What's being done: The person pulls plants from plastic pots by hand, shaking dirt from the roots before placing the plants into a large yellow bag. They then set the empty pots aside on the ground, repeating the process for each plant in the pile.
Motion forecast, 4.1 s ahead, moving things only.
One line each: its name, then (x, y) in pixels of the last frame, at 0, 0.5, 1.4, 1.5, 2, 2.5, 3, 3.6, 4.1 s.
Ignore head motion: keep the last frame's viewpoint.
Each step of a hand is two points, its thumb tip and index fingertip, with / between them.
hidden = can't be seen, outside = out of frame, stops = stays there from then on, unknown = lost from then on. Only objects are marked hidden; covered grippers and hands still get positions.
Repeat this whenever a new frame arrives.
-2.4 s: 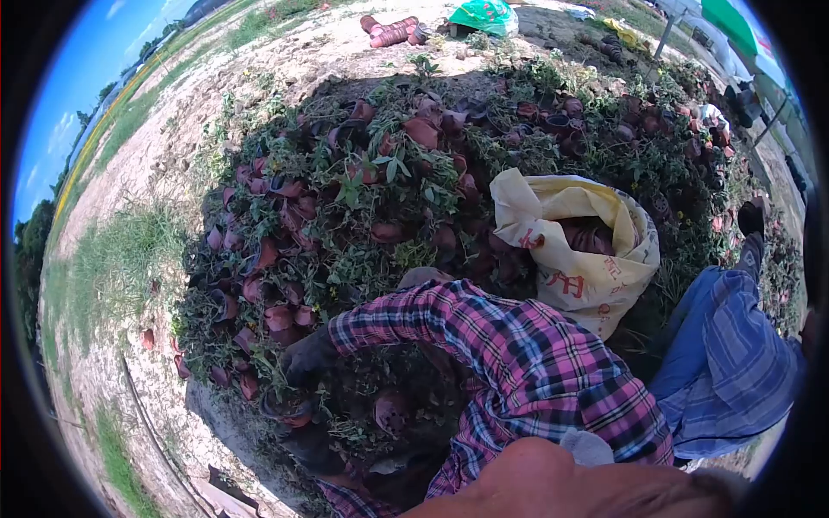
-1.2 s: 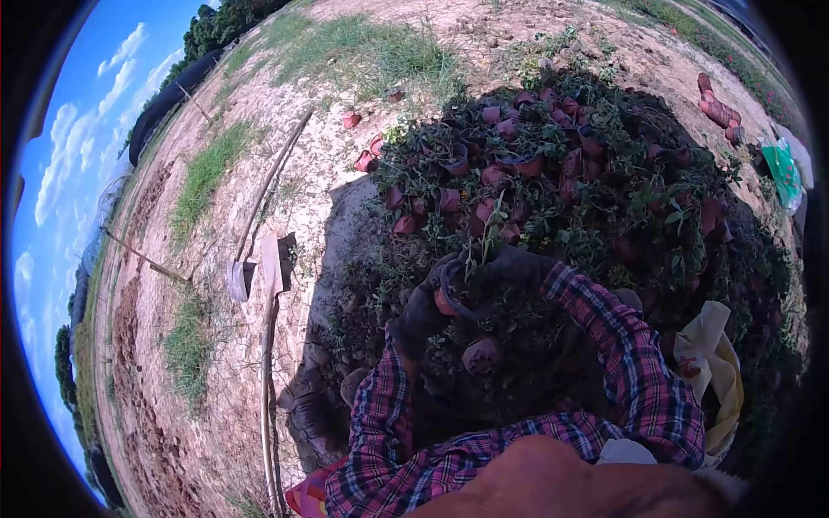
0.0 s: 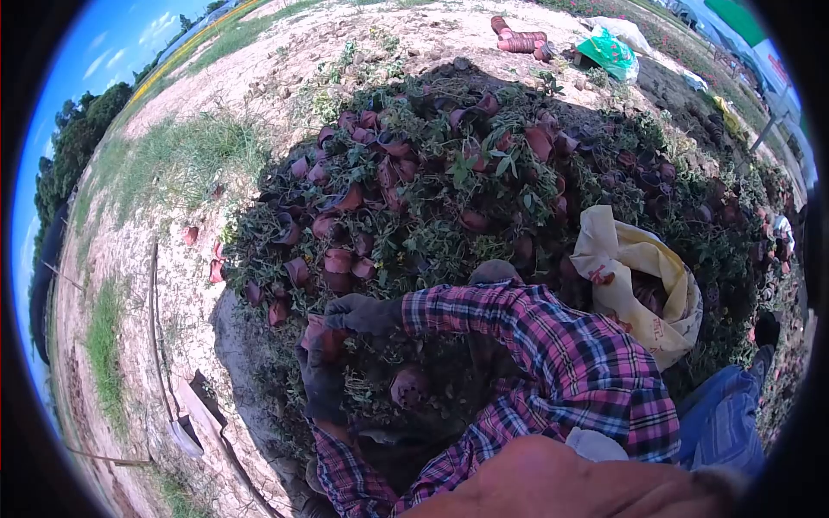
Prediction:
reddish plastic pot: (324, 339) (329, 333) (280, 376) (288, 376) (306, 354) (400, 388) (413, 388) stops
reddish plastic pot: hidden hidden hidden hidden (430, 289) (430, 289) (430, 289) (430, 289) (414, 306)
left hand: (316, 343)/(313, 334) (335, 348)/(320, 338) (278, 386)/(265, 378) (278, 387)/(269, 382) (298, 367)/(286, 357) (392, 404)/(371, 382) (421, 404)/(395, 379) (386, 391)/(371, 362) (364, 356)/(354, 348)
right hand: (325, 322)/(337, 330) (345, 343)/(340, 338) (328, 330)/(332, 332) (319, 306)/(320, 299) (366, 193)/(381, 168) (419, 393)/(375, 365) (433, 399)/(397, 372) (424, 318)/(421, 311) (415, 301)/(417, 298)

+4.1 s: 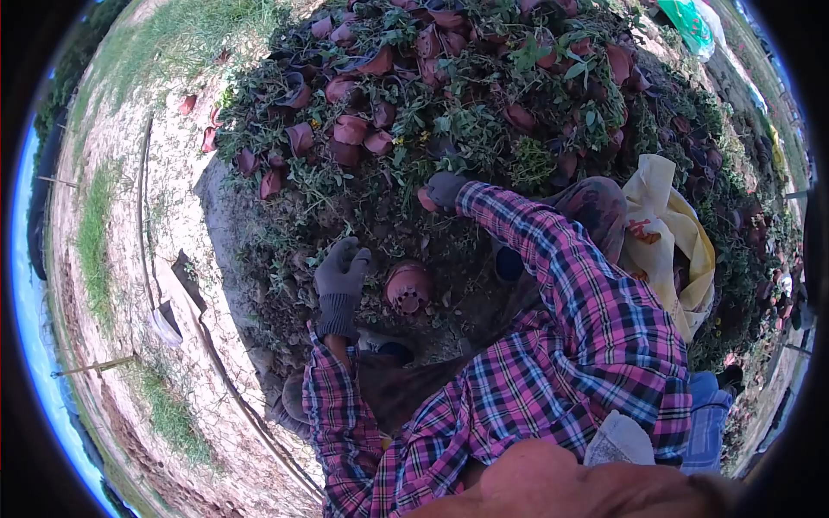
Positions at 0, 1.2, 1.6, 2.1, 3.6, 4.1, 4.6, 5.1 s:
reddish plastic pot: (430, 197) (347, 222) (323, 236) (318, 228) (296, 316) (307, 313) (265, 280) (373, 286)
left hand: (365, 251)/(354, 239) (360, 231)/(334, 204) (306, 233)/(286, 220) (293, 255)/(290, 246) (264, 326)/(251, 305) (300, 309)/(278, 305) (258, 279)/(255, 279) (366, 294)/(355, 294)
right hand: (433, 191)/(435, 188) (353, 214)/(345, 201) (330, 216)/(320, 227) (318, 215)/(312, 222) (351, 235)/(354, 235) (366, 244)/(369, 240) (377, 242)/(377, 231) (420, 268)/(378, 238)

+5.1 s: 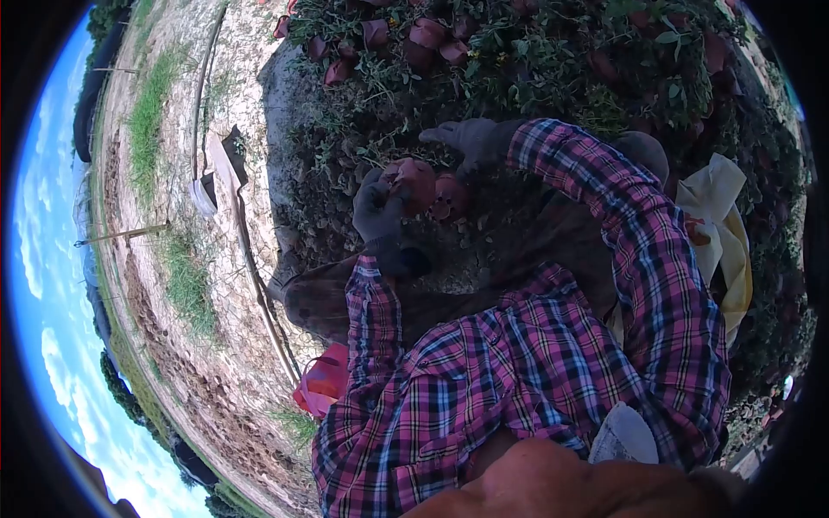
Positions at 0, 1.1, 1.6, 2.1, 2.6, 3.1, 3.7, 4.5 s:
reddish plastic pot: (409, 185) (459, 206) (434, 205) (445, 212) (503, 202) (500, 208) (493, 204) (479, 199)
stack of reddish plastic pots: hidden hidden hidden (460, 200) hidden hidden hidden (483, 193)
left hand: (399, 192)/(388, 189) (457, 222)/(431, 187) (457, 233)/(418, 189) (452, 235)/(424, 206) (514, 215)/(498, 189) (500, 224)/(495, 180) (506, 229)/(498, 176) (371, 145)/(343, 109)
right hand: (463, 181)/(428, 139) (474, 227)/(446, 175) (454, 227)/(437, 182) (454, 190)/(462, 180) (533, 12)/outside unknown

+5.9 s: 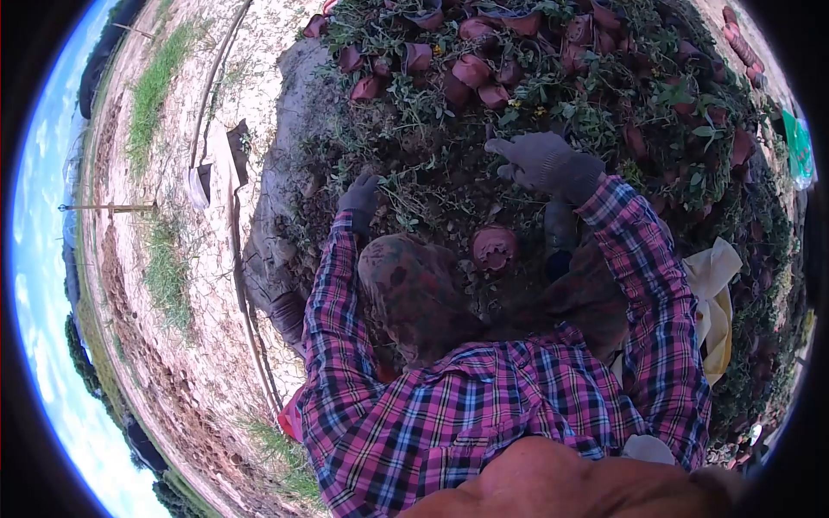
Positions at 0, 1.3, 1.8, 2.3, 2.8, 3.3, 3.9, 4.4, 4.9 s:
wilted plant with brown root ball: hidden hidden (327, 151) (261, 120) hidden hidden hidden hidden hidden
long-stemmed wilted plant: hidden hidden hidden hidden hidden hidden (413, 167) (416, 142) (309, 99)
left hand: (376, 196)/(375, 178) (265, 177)/(266, 174) (346, 176)/(342, 169) (267, 146)/(272, 150) (298, 174)/(304, 178) (373, 166)/(367, 171) (338, 176)/(338, 180) (414, 178)/(409, 155) (351, 135)/(353, 130)
right hand: (507, 170)/(498, 148) (478, 179)/(469, 156) (481, 180)/(473, 158) (485, 177)/(477, 156) (486, 179)/(476, 157) (489, 178)/(480, 157) (481, 169)/(475, 150) stops

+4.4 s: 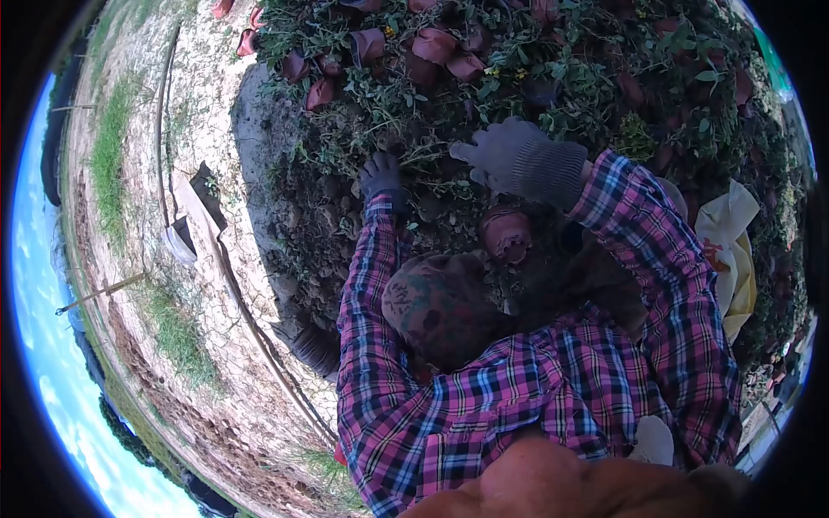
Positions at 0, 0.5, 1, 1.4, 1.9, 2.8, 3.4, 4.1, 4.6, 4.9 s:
long-stemmed wilted plant: (395, 150) (254, 153) hidden hidden hidden hidden hidden hidden hidden hidden
small green plant with root ball: hidden (394, 215) (394, 215) (397, 203) (273, 219) hidden hidden hidden hidden hidden
leafy plant with root ball: hidden hidden hidden hidden hidden (280, 174) (314, 163) (246, 225) hidden hidden
left hand: (401, 182)/(388, 158) (319, 160)/(319, 153) (294, 214)/(291, 220) (394, 214)/(395, 194) (301, 215)/(293, 209) (316, 179)/(310, 177) (312, 177)/(302, 186) (288, 196)/(282, 192) (345, 160)/(318, 146) (362, 143)/(341, 130)

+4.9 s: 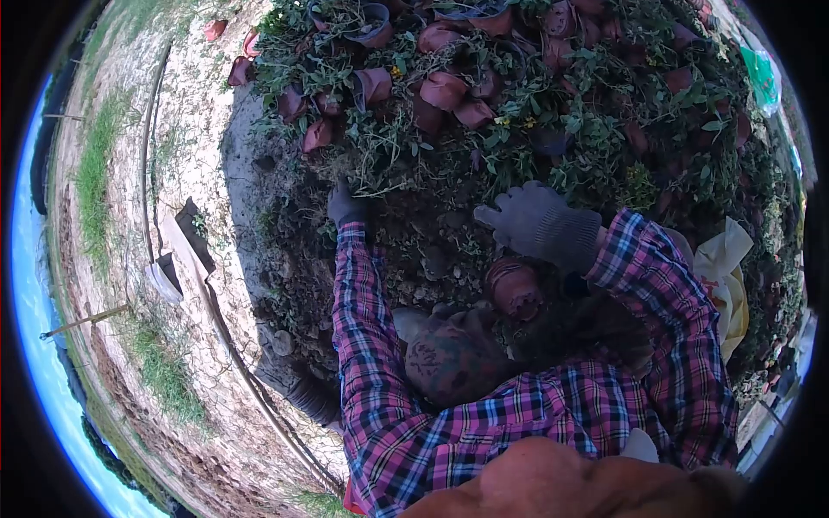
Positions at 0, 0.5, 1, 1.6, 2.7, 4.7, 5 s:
leafy plant with root ball: (356, 179) (278, 218) (291, 227) hidden hidden hidden hidden
green plant with pale stem: hidden hidden hidden (340, 185) (339, 234) hidden hidden
bushy plant with root ball: hidden hidden hidden hidden hidden (353, 163) (230, 221)
left hand: (359, 192)/(336, 178) (242, 254)/(238, 246) (299, 233)/(290, 229) (348, 221)/(338, 219) (345, 262)/(325, 246) (378, 189)/(375, 179) (296, 222)/(287, 212)
right hand: (505, 237)/(490, 212) (497, 242)/(484, 220) (499, 245)/(483, 223) (504, 240)/(489, 218) (482, 247)/(464, 227) (511, 240)/(496, 217) (508, 242)/(492, 219)

